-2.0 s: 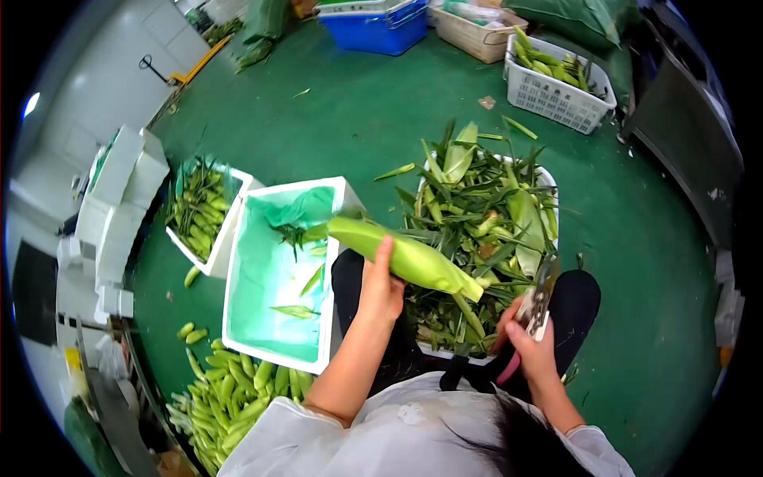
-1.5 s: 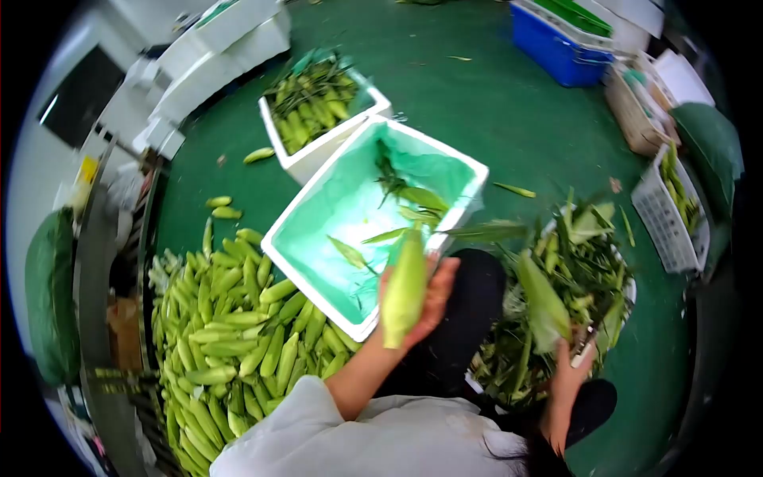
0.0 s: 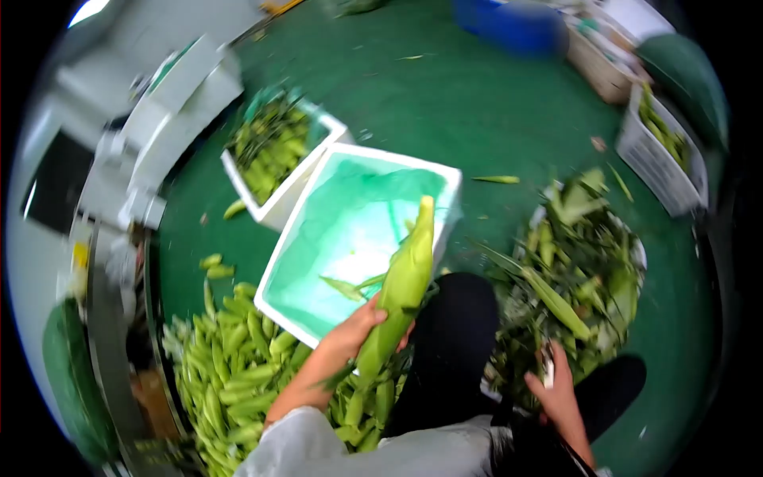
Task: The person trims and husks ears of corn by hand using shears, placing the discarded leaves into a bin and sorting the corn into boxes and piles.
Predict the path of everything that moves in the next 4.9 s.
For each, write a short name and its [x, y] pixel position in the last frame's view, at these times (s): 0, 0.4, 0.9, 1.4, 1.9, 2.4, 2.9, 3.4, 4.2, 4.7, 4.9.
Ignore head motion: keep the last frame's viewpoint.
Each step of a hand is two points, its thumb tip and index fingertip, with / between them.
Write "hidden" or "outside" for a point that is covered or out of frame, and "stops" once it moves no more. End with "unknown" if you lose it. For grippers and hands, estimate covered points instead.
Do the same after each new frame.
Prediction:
pruning shears with pink handles: [547, 370] [592, 379] [584, 405] [603, 387] [591, 385] [597, 430] [620, 410] [601, 406] [633, 409] [619, 396] [629, 398]
ear of corn: [403, 286] [561, 362] [583, 402] [539, 338] [570, 361] [561, 400] [557, 382] [569, 388] [580, 404] [573, 406] [565, 414]
left hand: [387, 313]/[407, 294] [529, 405]/[542, 350] [569, 401]/[601, 378] [533, 309]/[567, 312] [558, 393]/[560, 351] [541, 415]/[560, 402] [558, 373]/[564, 383] [572, 373]/[575, 383] [560, 419]/[591, 380] [539, 416]/[574, 377] [537, 428]/[565, 382]
right hand: [527, 381]/[549, 346] [576, 393]/[598, 356] [570, 425]/[580, 391] [583, 397]/[590, 377] [573, 410]/[583, 363] [582, 450]/[579, 424] [601, 437]/[596, 420] [589, 419]/[586, 410] [614, 423]/[611, 410] [601, 415]/[598, 396] [604, 416]/[599, 399]

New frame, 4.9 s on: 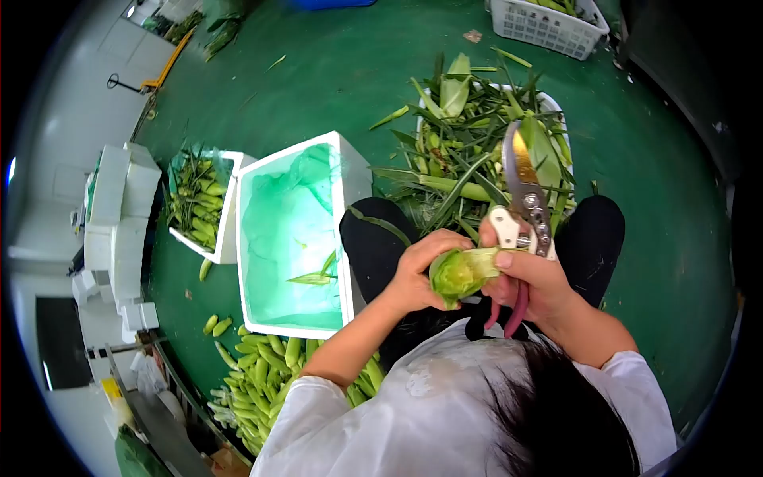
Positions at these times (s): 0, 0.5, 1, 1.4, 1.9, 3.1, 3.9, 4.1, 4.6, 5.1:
pruning shears with pink handles: [526, 224] [445, 295] [494, 230] [489, 254] [538, 257] [622, 157] [562, 190] [549, 196] [522, 210] [554, 201]
ear of corn: [455, 274] [391, 330] [254, 434] hidden hidden hidden hidden hidden hidden hidden
green plastic liner bag: [290, 238] [290, 238] [290, 238] [290, 238] [296, 238] [377, 158] [499, 239] [499, 253] [490, 208] [496, 129]
left hand: [466, 305]/[465, 246] [434, 281]/[428, 253] [247, 422]/[259, 422] [338, 284]/[328, 275] [311, 226]/[308, 222] [466, 105]/[484, 98] [478, 259]/[470, 250] [477, 258]/[471, 255] [323, 236]/[308, 233] [334, 262]/[328, 247]
right hand: [497, 257]/[485, 241] [413, 340]/[404, 318] [484, 216]/[476, 210] [485, 258]/[479, 251] [528, 265]/[529, 255] [561, 173]/[575, 147] [485, 262]/[492, 265] [493, 266]/[500, 268] [501, 204]/[512, 199] [546, 206]/[551, 191]

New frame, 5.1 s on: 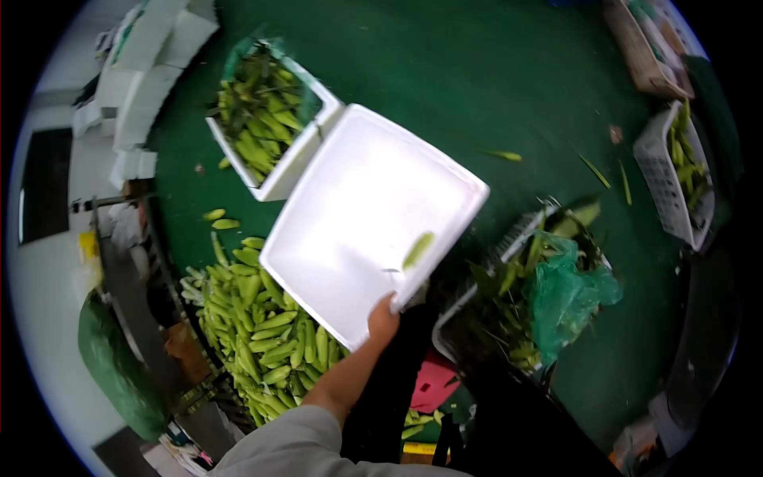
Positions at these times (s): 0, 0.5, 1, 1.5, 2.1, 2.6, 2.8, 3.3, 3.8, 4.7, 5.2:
pruning shears with pink handles: [544, 368] [560, 369] [574, 370] [551, 338] [482, 96] [509, 106] [523, 172] [480, 119] [434, 28] [295, 86] [358, 152]
empty white foam box: [372, 221] [413, 39] outside stops
white basket of corn husks: [525, 298] [525, 298] [525, 298] [522, 271] [410, 118] [408, 94] stops
pink plastic stool: [434, 384] [434, 384] [434, 384] [434, 384] [434, 384] [431, 364] [433, 375] [439, 272] [401, 267] [315, 256] hidden
white foam box of unhusked corn: [269, 119] [269, 119] [269, 119] [269, 119] [269, 119] [269, 119] [269, 119] [269, 119] [269, 119] [260, 145] [263, 133]
left hand: [394, 310]/[394, 293] [462, 92]/[453, 63] [526, 247]/[501, 225] [478, 240]/[475, 225] [354, 97]/[344, 99] [438, 345]/[442, 333] [436, 365]/[439, 361] [424, 256]/[423, 247] [305, 121]/[303, 122] [277, 198]/[270, 191] [254, 166]/[250, 163]
right hand: [530, 399]/[541, 388] [541, 411]/[551, 399] [578, 359]/[571, 362] [557, 323]/[549, 316] [473, 84]/[472, 94] [510, 101]/[502, 102] [540, 155]/[530, 152] [479, 106]/[484, 105] [424, 33]/[424, 26] [294, 95]/[302, 100] [363, 135]/[369, 137]

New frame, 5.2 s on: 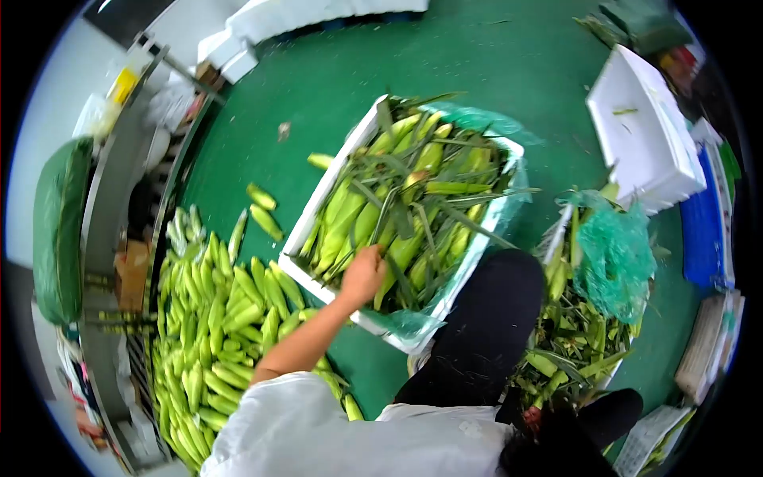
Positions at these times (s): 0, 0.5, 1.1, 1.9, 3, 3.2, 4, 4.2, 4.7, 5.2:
pruning shears with pink handles: [533, 411] [587, 432] [600, 419] [583, 417] [597, 400] [588, 409] [607, 403] [593, 408] [620, 365] [533, 405]
ear of corn: hidden [401, 269] [592, 379] [564, 407] [614, 372] [601, 352] [596, 367] [595, 361] [485, 358] hidden
left hand: [385, 266]/[381, 252] [371, 257]/[414, 275] [584, 404]/[587, 365] [584, 401]/[559, 409] [619, 375]/[617, 351] [605, 346]/[602, 334] [611, 348]/[603, 332] [616, 357]/[603, 335] [466, 331]/[503, 329] [195, 337]/[201, 329]
right hand: [558, 415]/[550, 401] [573, 433]/[581, 414] [587, 430]/[612, 395] [573, 427]/[572, 415] [588, 403]/[594, 388] [576, 413]/[579, 406] [587, 412]/[598, 394] [578, 412]/[591, 395] [611, 366]/[632, 351] [535, 407]/[533, 393]

